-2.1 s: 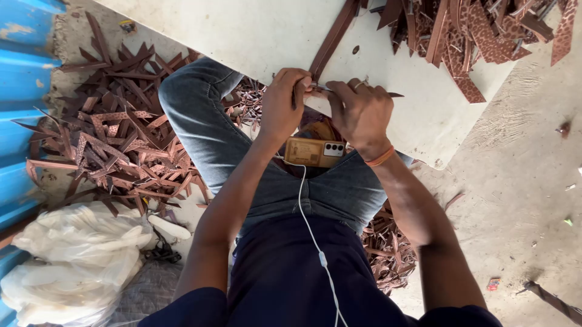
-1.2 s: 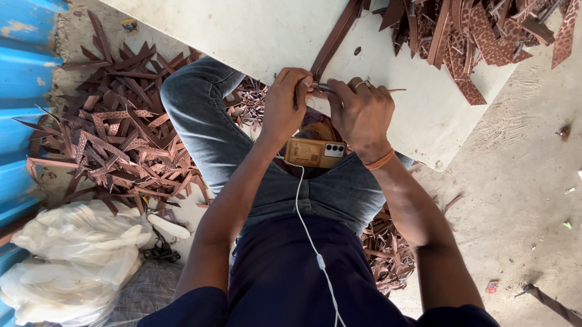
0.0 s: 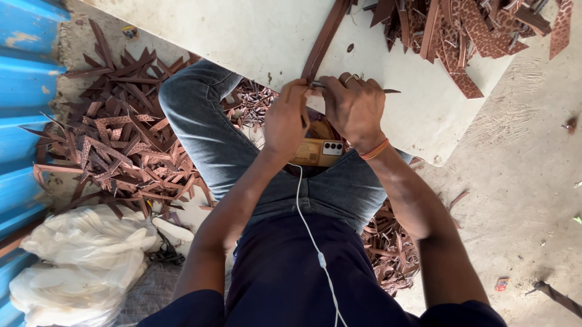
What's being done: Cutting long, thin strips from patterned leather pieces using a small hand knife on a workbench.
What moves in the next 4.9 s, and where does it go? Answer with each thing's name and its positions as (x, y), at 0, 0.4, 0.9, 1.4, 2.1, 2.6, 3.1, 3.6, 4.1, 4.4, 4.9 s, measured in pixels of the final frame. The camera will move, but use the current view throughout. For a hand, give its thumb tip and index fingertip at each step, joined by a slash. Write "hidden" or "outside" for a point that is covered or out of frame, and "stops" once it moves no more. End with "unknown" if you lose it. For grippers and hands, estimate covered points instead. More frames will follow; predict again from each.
left hand: (301, 96)/(303, 89) (298, 93)/(300, 85) (297, 83)/(300, 83) (297, 92)/(301, 84) (300, 91)/(303, 87) (292, 89)/(292, 88) (291, 86)/(294, 89) (293, 86)/(295, 88) (289, 89)/(291, 86) (291, 101)/(294, 86) (285, 85)/(287, 88)
right hand: (327, 86)/(326, 82) (330, 91)/(329, 88) (324, 88)/(329, 88) (320, 87)/(331, 91) (321, 81)/(329, 88) (321, 91)/(331, 91) (314, 93)/(328, 94) (321, 88)/(327, 94) (315, 90)/(322, 87) (316, 88)/(320, 87) (311, 95)/(323, 93)

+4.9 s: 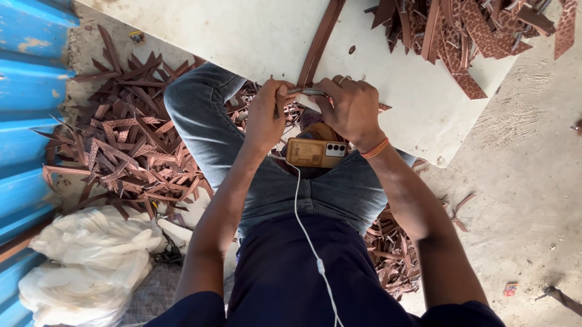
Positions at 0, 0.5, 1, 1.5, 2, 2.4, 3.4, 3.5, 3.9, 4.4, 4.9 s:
small red-handled thread snips: (313, 92) (313, 90) (308, 90) (309, 88) (310, 88) (303, 88) (319, 85) (321, 91) (338, 107) (322, 123) (378, 103)
brown V-shaped leather strap: (305, 81) (302, 80) (303, 80) (301, 79) (301, 79) (298, 79) (300, 79) (300, 80) (322, 83) hidden hidden
left hand: (285, 86)/(287, 89) (283, 89)/(284, 89) (278, 85)/(279, 92) (283, 90)/(284, 89) (275, 97)/(281, 90) (279, 96)/(282, 92) (270, 94)/(281, 91) (272, 93)/(280, 91) (203, 116)/(214, 118) (277, 182)/(282, 182) (328, 301)/(339, 290)
right hand: (310, 95)/(323, 93) (312, 94)/(321, 92) (308, 92)/(316, 92) (310, 90)/(315, 86) (304, 92)/(313, 89) (303, 88)/(312, 88) (309, 90)/(321, 78) (310, 95)/(327, 79) (338, 100)/(341, 96) (321, 131)/(312, 110) (368, 97)/(359, 95)

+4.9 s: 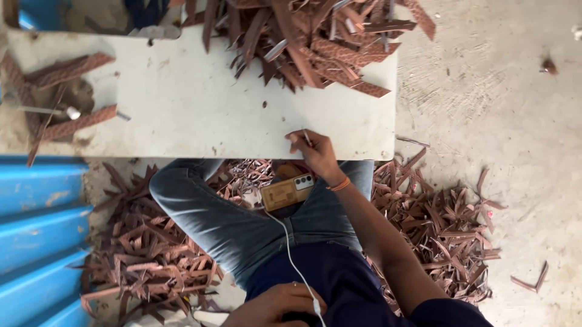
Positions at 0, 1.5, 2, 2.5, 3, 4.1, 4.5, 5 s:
small red-handled thread snips: (306, 138) (334, 135) (430, 11) (471, 6) outside (288, 157) (290, 148) (280, 140)
brown patterned V-shaped leather strap: (419, 16) (419, 16) (413, 8) outside outside (248, 131) (254, 130) (253, 130)
left hand: outside/(319, 318) (263, 275)/(269, 275) (279, 237)/(284, 236) (275, 219)/(277, 215) (271, 223)/(273, 220) (248, 153)/(246, 138) (251, 146)/(250, 136) (258, 152)/(253, 139)
right hand: (294, 138)/(289, 138) (330, 132)/(320, 130) (419, 17)/(430, 11) (464, 14)/(467, 6) outside (296, 162)/(284, 149) (290, 147)/(281, 135) (266, 146)/(271, 141)

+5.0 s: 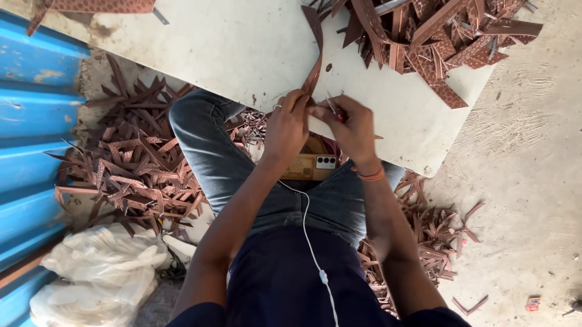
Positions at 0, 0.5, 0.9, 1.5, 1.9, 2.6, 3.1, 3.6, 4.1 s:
small red-handled thread snips: (336, 111) (338, 118) (324, 112) (324, 108) (326, 108) (323, 109) (324, 108) (330, 111) (321, 105)
left hand: (303, 113)/(305, 98) (303, 97)/(305, 96) (309, 94)/(306, 96) (305, 97)/(303, 97) (299, 97)/(304, 94) (306, 110)/(305, 104) (306, 111)/(305, 105) (299, 100)/(301, 97) (299, 95)/(301, 96)

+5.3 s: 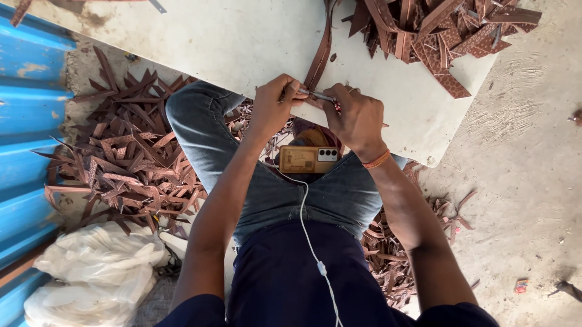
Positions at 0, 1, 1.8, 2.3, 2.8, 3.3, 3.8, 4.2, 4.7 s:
small red-handled thread snips: (325, 97) (319, 100) (312, 95) (312, 100) (312, 98) (310, 98) (316, 98) (308, 95) (307, 95)
left hand: (297, 81)/(301, 88) (296, 99)/(295, 91) (289, 98)/(291, 101) (286, 99)/(286, 96) (285, 96)/(286, 99) (287, 94)/(287, 98) (280, 96)/(283, 100) stops
right hand: (322, 99)/(329, 95) (317, 102)/(325, 98) (314, 98)/(319, 96) (311, 102)/(320, 101) (311, 101)/(322, 100) (309, 100)/(321, 99) (310, 101)/(318, 97) stops

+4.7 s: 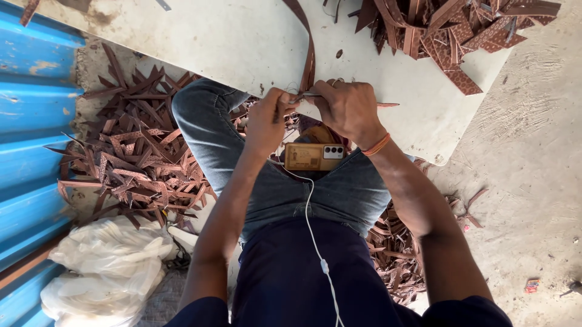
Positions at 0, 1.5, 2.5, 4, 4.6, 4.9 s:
small red-handled thread snips: (311, 94) (312, 94) (294, 143) (347, 118) (349, 86) (344, 81)
brown patterned V-shaped leather strap: (306, 83) (308, 83) (131, 172) hidden hidden hidden
left hand: (286, 97)/(286, 101) (280, 99)/(286, 105) (265, 139)/(266, 131) (310, 76)/(307, 78) (314, 98)/(310, 82) (315, 99)/(310, 84)
right hand: (310, 96)/(320, 95) (312, 96)/(321, 97) (281, 146)/(271, 128) (350, 120)/(351, 102) (337, 85)/(352, 92) (332, 82)/(343, 83)

